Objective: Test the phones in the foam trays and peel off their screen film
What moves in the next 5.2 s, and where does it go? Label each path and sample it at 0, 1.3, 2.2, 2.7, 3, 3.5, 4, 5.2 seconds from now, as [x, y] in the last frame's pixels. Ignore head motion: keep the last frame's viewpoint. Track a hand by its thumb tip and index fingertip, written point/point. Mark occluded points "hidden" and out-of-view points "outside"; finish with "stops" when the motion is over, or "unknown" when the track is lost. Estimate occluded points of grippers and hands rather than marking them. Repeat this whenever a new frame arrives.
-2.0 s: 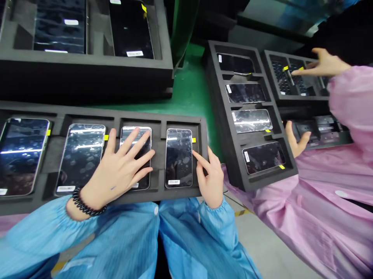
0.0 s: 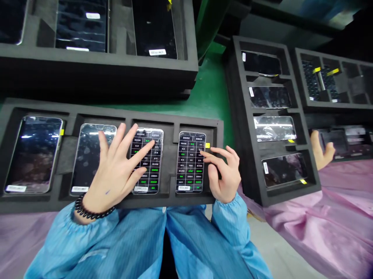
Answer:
left hand: [143, 162]/[154, 142] [99, 216]/[118, 185] [119, 227]/[130, 190] [111, 226]/[129, 193] [119, 228]/[133, 192] [122, 230]/[134, 192] [121, 230]/[133, 192] [113, 234]/[123, 191]
right hand: [211, 163]/[201, 161] [209, 196]/[196, 192] [204, 174]/[205, 158] [191, 207]/[182, 203] [188, 212]/[178, 202] [190, 211]/[180, 200] [189, 212]/[181, 200] [198, 219]/[185, 198]

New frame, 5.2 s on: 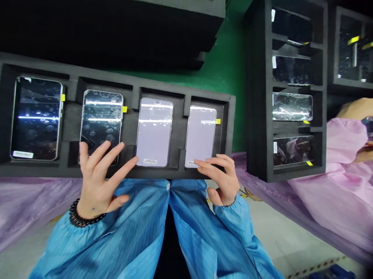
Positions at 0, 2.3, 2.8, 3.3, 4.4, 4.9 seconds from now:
smartphone with a light frame: [200, 137] [216, 225] [196, 217] [221, 245] [202, 190] [203, 178]
clear screen film with yellow tab: [200, 137] [216, 225] [196, 217] [218, 245] [187, 197] [198, 198]
right hand: [209, 189]/[195, 171] outside/[214, 232] unknown

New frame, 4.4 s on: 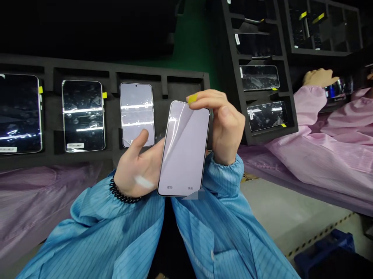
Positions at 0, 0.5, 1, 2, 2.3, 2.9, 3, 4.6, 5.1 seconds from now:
smartphone with a light frame: [185, 148] [187, 141] [184, 140] [180, 137] [178, 134] [199, 106] [188, 104] stops
smartphone with a light frame: [138, 115] [138, 115] [138, 115] [138, 115] [138, 115] [138, 115] [138, 115] [162, 142] [160, 151]
clear screen film with yellow tab: [166, 143] [176, 142] [186, 140] [150, 131] [174, 134] [199, 106] [188, 104] stops
clear screen film with yellow tab: [138, 115] [138, 115] [138, 115] [138, 115] [138, 115] [138, 115] [138, 115] [162, 142] [160, 151]
left hand: [149, 124]/[187, 129] [155, 131]/[186, 130] unknown

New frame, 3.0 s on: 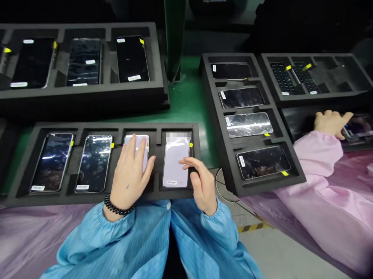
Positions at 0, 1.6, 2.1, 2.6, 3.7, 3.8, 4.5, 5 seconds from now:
smartphone with a light frame: [135, 155] [143, 193] [138, 205] [148, 202] [159, 194] [159, 194] [126, 165] [141, 156]
clear screen film with yellow tab: [135, 155] [143, 193] [138, 205] [148, 202] [116, 165] [117, 165] [126, 165] [141, 156]
left hand: [155, 159]/[147, 139] [119, 184]/[141, 190] [115, 194]/[131, 209] [133, 199]/[148, 201] [121, 175]/[160, 172] [123, 174]/[161, 171] [87, 159]/[121, 146] [97, 212]/[114, 187]
right hand: [193, 172]/[184, 160] [116, 240]/[137, 227] outside/[133, 260] [121, 239]/[148, 217] [163, 154]/[145, 160] [162, 155]/[146, 161] [196, 187]/[187, 187] [175, 196]/[166, 188]

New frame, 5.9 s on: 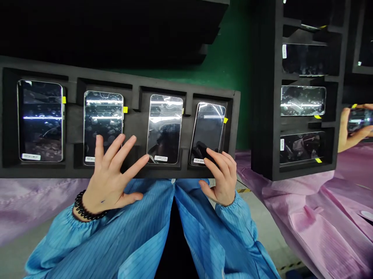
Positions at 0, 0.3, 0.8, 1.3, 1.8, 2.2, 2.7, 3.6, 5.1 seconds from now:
left hand: [146, 197]/[149, 157] [152, 194]/[160, 161] [150, 190]/[158, 161] [150, 191]/[152, 163] [145, 191]/[149, 164] [145, 190]/[149, 157] [144, 191]/[149, 159] [144, 188]/[153, 160] [169, 142]/[182, 117]
right hand: [199, 180]/[202, 159] [200, 179]/[197, 160] [201, 179]/[201, 162] [201, 178]/[203, 161] [202, 178]/[206, 161] [203, 179]/[206, 160] [203, 179]/[208, 160] [208, 182]/[217, 160] [228, 148]/[223, 136]

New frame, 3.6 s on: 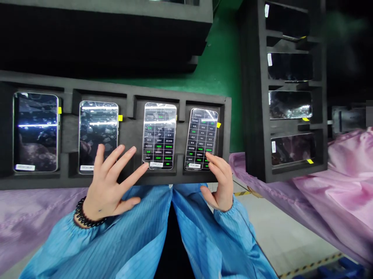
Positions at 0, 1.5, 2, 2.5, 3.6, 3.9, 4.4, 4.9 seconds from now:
left hand: [138, 195]/[146, 166] [163, 148]/[174, 124] unknown
right hand: [202, 187]/[209, 164] [220, 152]/[215, 140] [212, 165]/[205, 154] [206, 156]/[200, 145] [203, 146]/[202, 137] [200, 144]/[200, 134] [200, 142]/[198, 130] [196, 144]/[202, 124]

